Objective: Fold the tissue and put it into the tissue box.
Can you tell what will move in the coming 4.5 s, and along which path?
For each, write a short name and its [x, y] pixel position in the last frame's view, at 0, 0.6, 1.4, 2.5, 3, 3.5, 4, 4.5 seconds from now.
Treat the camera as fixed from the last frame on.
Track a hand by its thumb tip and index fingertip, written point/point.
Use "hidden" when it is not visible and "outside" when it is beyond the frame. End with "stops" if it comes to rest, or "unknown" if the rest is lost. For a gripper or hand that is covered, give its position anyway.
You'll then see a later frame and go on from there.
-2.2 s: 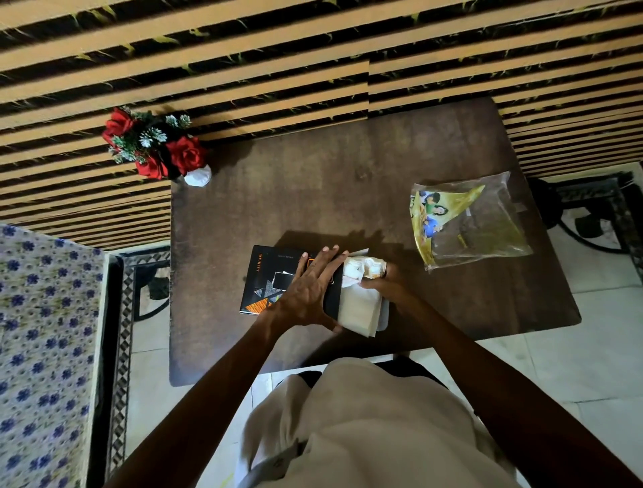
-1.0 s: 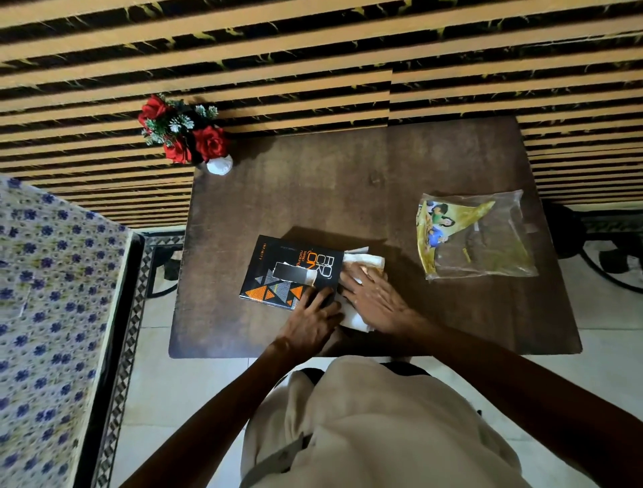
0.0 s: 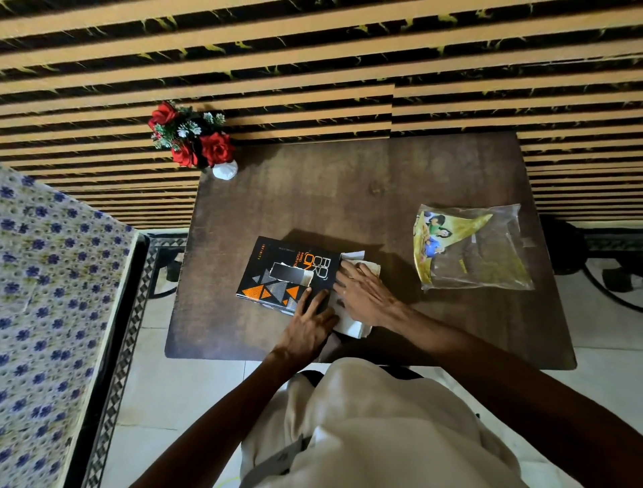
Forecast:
stack of white tissues: [356, 297] [351, 301] [347, 299] [344, 298] [342, 291] [343, 288] [339, 286] [335, 284]
left hand: [315, 340]/[327, 327] [319, 324]/[318, 330] [317, 330]/[328, 262] [307, 325]/[325, 258] [309, 321]/[325, 253] [312, 317]/[325, 248] stops
right hand: [345, 304]/[336, 282] [349, 306]/[354, 300] [338, 297]/[356, 298] [330, 288]/[341, 280] [328, 286]/[331, 278] [337, 281]/[332, 276] [331, 278]/[325, 270] [324, 281]/[315, 272]

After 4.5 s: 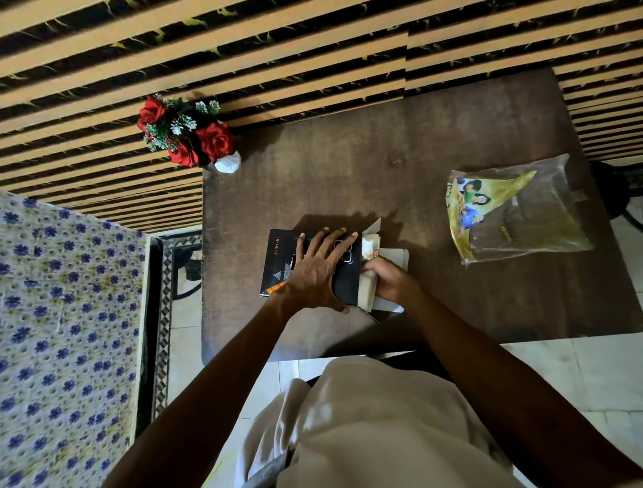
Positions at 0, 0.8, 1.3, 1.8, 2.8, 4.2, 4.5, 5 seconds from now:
stack of white tissues: [369, 272] [365, 272] [361, 270] [360, 270] [360, 266] [309, 272] stops
left hand: [351, 311]/[349, 233] [351, 313]/[342, 235] [350, 312]/[343, 235] [350, 315]/[341, 237] [352, 313]/[337, 239] [277, 261]/[271, 250] [277, 260]/[271, 249] [282, 260]/[277, 247]
right hand: [357, 270]/[345, 262] [358, 248]/[360, 246] [355, 245]/[354, 252] [356, 246]/[354, 252] [355, 292]/[357, 289] [358, 293]/[353, 280] [363, 298]/[355, 280] [374, 293]/[359, 284]

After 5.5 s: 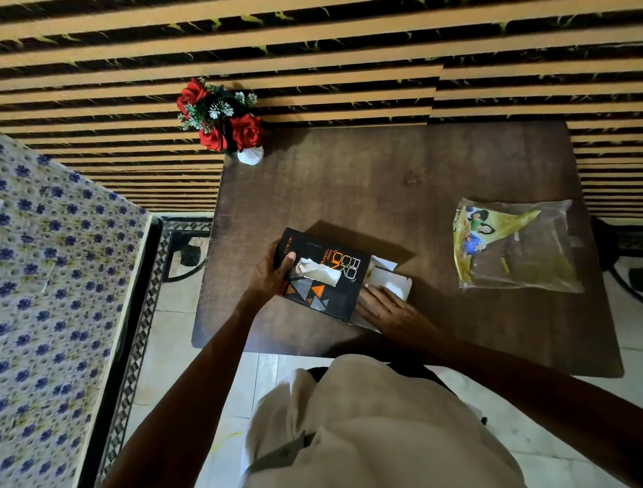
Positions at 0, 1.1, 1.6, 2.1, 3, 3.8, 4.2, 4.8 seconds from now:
black and orange tissue box: [321, 274] [321, 279] [320, 279] [324, 279] [328, 279] [328, 285] [323, 286] [329, 274]
left hand: [294, 254]/[289, 242] [295, 257]/[293, 243] [294, 258]/[292, 244] [297, 257]/[293, 241] [299, 259]/[295, 243] [303, 264]/[299, 249] [346, 349]/[360, 280] [372, 323]/[363, 254]
right hand: [374, 309]/[359, 301] [370, 311]/[360, 293] [349, 305]/[334, 290] [359, 306]/[352, 300] [331, 292]/[334, 285] [376, 344]/[358, 330] [403, 317]/[415, 296] [388, 283]/[390, 274]

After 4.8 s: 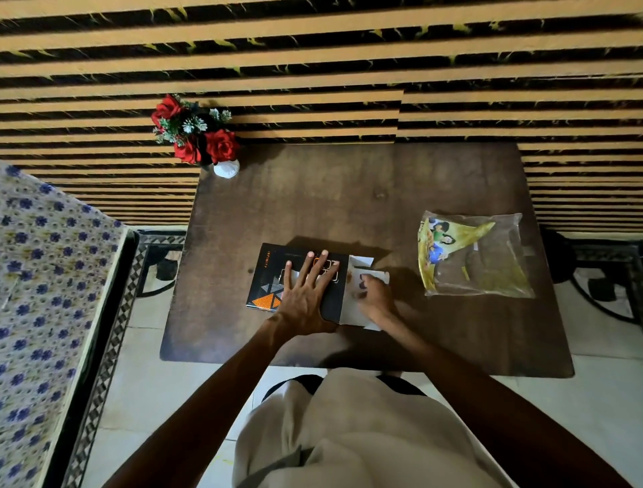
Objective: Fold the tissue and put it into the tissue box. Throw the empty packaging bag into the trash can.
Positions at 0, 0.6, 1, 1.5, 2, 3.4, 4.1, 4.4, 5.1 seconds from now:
black and orange tissue box: [298, 283] [297, 282] [300, 280] [302, 278] [306, 279] [335, 148] stops
clear and yellow plastic packaging bag: [473, 254] [473, 254] [473, 254] [473, 254] [473, 254] [473, 254] [473, 254] [494, 267] [598, 276]
left hand: [340, 330]/[332, 263] [335, 326]/[329, 262] [340, 321]/[329, 256] [358, 307]/[349, 255] [352, 297]/[337, 242] [312, 153]/[302, 135] [431, 216]/[416, 202] [468, 265]/[448, 244] [606, 287]/[618, 254]
right hand: [357, 291]/[359, 282] [345, 280]/[341, 276] [350, 274]/[351, 258] [394, 272]/[399, 266] [351, 282]/[362, 274] [351, 160]/[367, 147] [460, 241]/[461, 235] [488, 282]/[510, 266] [641, 255]/[606, 263]

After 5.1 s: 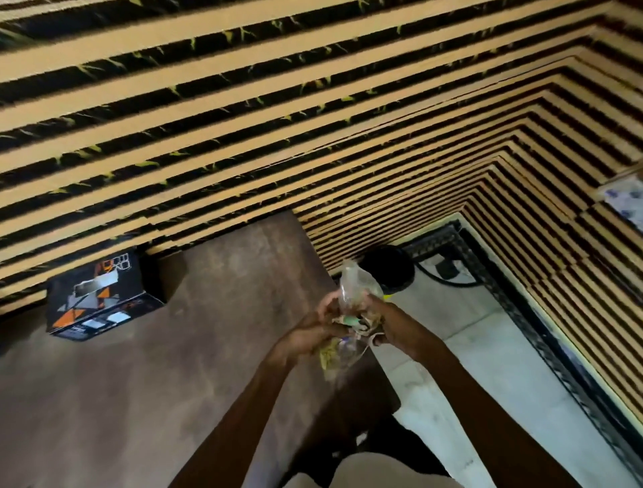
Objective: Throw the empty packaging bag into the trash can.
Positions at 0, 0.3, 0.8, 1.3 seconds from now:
clear and yellow plastic packaging bag: [352, 322] [387, 290] [419, 241] [385, 265]
left hand: [351, 337]/[352, 299] [390, 296]/[391, 284] [422, 249]/[416, 242] [381, 268]/[374, 267]
right hand: [363, 295]/[351, 308] [385, 312]/[391, 261] [420, 243]/[427, 240] [391, 264]/[392, 256]

